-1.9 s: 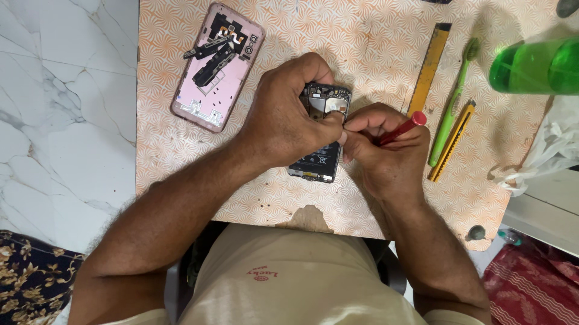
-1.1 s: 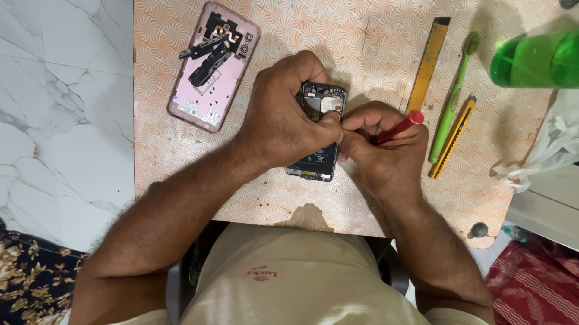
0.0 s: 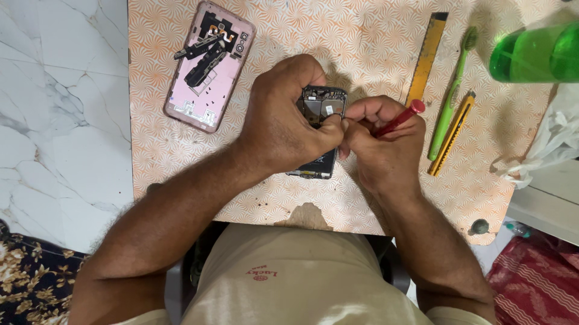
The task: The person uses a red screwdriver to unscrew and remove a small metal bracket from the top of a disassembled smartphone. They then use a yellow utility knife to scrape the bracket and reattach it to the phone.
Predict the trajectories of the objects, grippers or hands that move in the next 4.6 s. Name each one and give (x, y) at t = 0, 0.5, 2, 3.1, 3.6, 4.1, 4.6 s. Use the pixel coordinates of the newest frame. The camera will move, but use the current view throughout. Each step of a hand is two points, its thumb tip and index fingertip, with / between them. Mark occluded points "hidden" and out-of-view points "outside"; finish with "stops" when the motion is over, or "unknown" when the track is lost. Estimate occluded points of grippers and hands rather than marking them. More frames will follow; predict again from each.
opened smartphone with exposed battery: (318, 133) (321, 132) (317, 142) (313, 168) stops
red screwdriver: (389, 126) (389, 126) (432, 105) (406, 171) stops
left hand: (330, 116)/(311, 100) (319, 117)/(315, 100) (324, 115)/(330, 104) (331, 127)/(334, 102) (302, 99)/(311, 87) (303, 111)/(303, 90) (311, 121)/(322, 93)
right hand: (344, 123)/(346, 116) (348, 124)/(348, 115) (442, 94)/(407, 102) (398, 192)/(393, 184) (380, 193)/(381, 201) (362, 191)/(360, 212) (362, 188)/(366, 195)

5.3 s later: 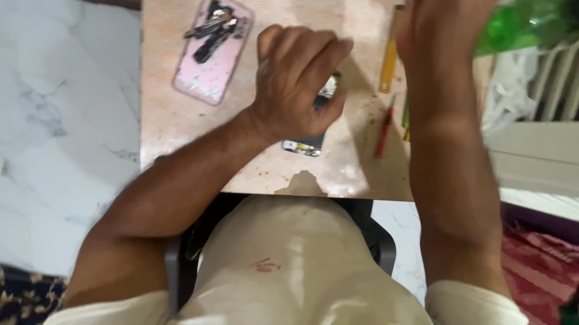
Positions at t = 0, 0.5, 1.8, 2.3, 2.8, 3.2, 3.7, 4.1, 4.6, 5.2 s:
left hand: (346, 94)/(351, 49) (468, 253)/(522, 295) (322, 111)/(295, 58) (295, 139)/(287, 110) (289, 129)/(287, 116) (287, 122)/(284, 114) (287, 125)/(283, 122) (285, 126)/(282, 124) (204, 41)/(199, 26) (215, 26)/(211, 7)

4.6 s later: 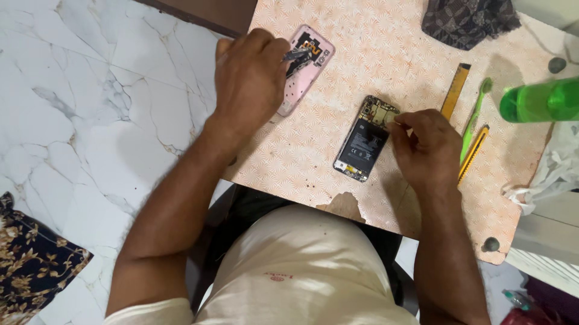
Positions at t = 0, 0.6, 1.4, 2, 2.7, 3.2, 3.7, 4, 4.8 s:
small black phone bracket: (296, 54) (297, 56) (344, 84) (418, 146) (382, 120) (377, 115) (379, 101) (378, 100) (378, 93)
green toothbrush: (474, 122) (474, 122) (474, 122) (474, 122) (474, 122) (473, 127) (408, 136) (376, 131) (373, 126)
left hand: (287, 62)/(288, 50) (300, 52)/(301, 37) (357, 97)/(360, 95) (427, 145)/(439, 118) (390, 91)/(417, 115) (386, 69)/(424, 110) (371, 61)/(420, 89) (366, 58)/(419, 90) (362, 43)/(431, 71)
right hand: (392, 124)/(398, 119) (395, 155)/(404, 152) (446, 175)/(459, 169) (421, 156)/(432, 153) (453, 175)/(465, 170) (479, 126)/(491, 105) (398, 149)/(414, 127) (374, 150)/(383, 130) (371, 147)/(382, 117)

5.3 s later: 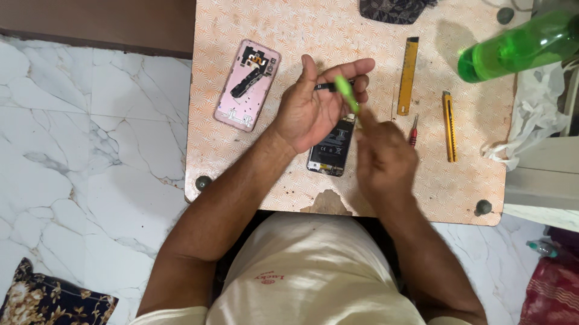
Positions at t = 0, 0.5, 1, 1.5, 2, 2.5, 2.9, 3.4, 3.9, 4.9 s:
small black phone bracket: (333, 86) (326, 90) (340, 100) (347, 96) (348, 96) (348, 100) (348, 105) (352, 113) stops
green toothbrush: (356, 110) (447, 151) (428, 145) stops
yellow utility knife: (450, 126) (450, 126) (466, 113) (356, 130) (353, 129) (354, 130) (355, 134) (361, 136) stops
left hand: (304, 47)/(374, 60) (295, 58)/(350, 84) (315, 60)/(370, 88) (317, 60)/(379, 76) (318, 62)/(379, 74) (321, 63)/(382, 80) (322, 64)/(384, 84) (330, 72)/(388, 101) stops
right hand: (362, 136)/(364, 111) (437, 158)/(447, 144) (450, 125)/(452, 125) (359, 140)/(364, 123) (351, 137)/(356, 118) (353, 138)/(356, 120) (354, 138)/(357, 122) (361, 142)/(364, 125) stops

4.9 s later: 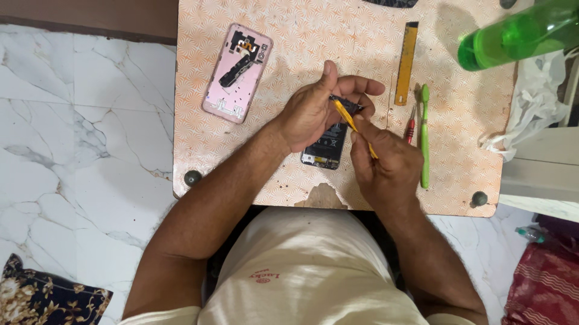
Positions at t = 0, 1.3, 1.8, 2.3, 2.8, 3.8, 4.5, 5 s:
yellow utility knife: (356, 129) (362, 129) (363, 131) (363, 133) (362, 132) (362, 132) (368, 131) (392, 147)
left hand: (327, 57)/(386, 88) (332, 60)/(387, 92) (331, 63)/(386, 93) (333, 63)/(388, 94) (332, 64)/(386, 93) (335, 67)/(385, 95) (333, 65)/(384, 93) (329, 64)/(378, 89)
right hand: (356, 133)/(360, 117) (363, 134)/(367, 119) (359, 137)/(364, 121) (360, 138)/(365, 121) (362, 137)/(365, 122) (364, 138)/(367, 126) (371, 140)/(374, 124) (393, 156)/(398, 143)

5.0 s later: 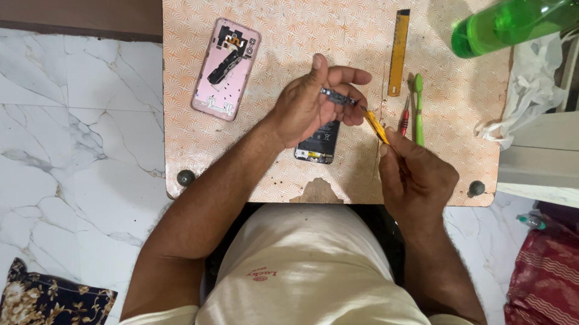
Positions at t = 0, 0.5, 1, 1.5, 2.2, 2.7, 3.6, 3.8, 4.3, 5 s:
small black phone bracket: (338, 97) (336, 85) (344, 87) (351, 85) (355, 86) stops
yellow utility knife: (385, 138) (375, 130) (372, 119) (376, 117) (380, 118) stops
left hand: (316, 55)/(370, 79) (310, 48)/(361, 73) (339, 67)/(357, 72) (344, 75)/(362, 71) (346, 77)/(365, 70) stops
right hand: (386, 148)/(391, 134) (376, 134)/(380, 118) (370, 126)/(375, 108) (374, 123)/(379, 106) (378, 125)/(383, 109) stops

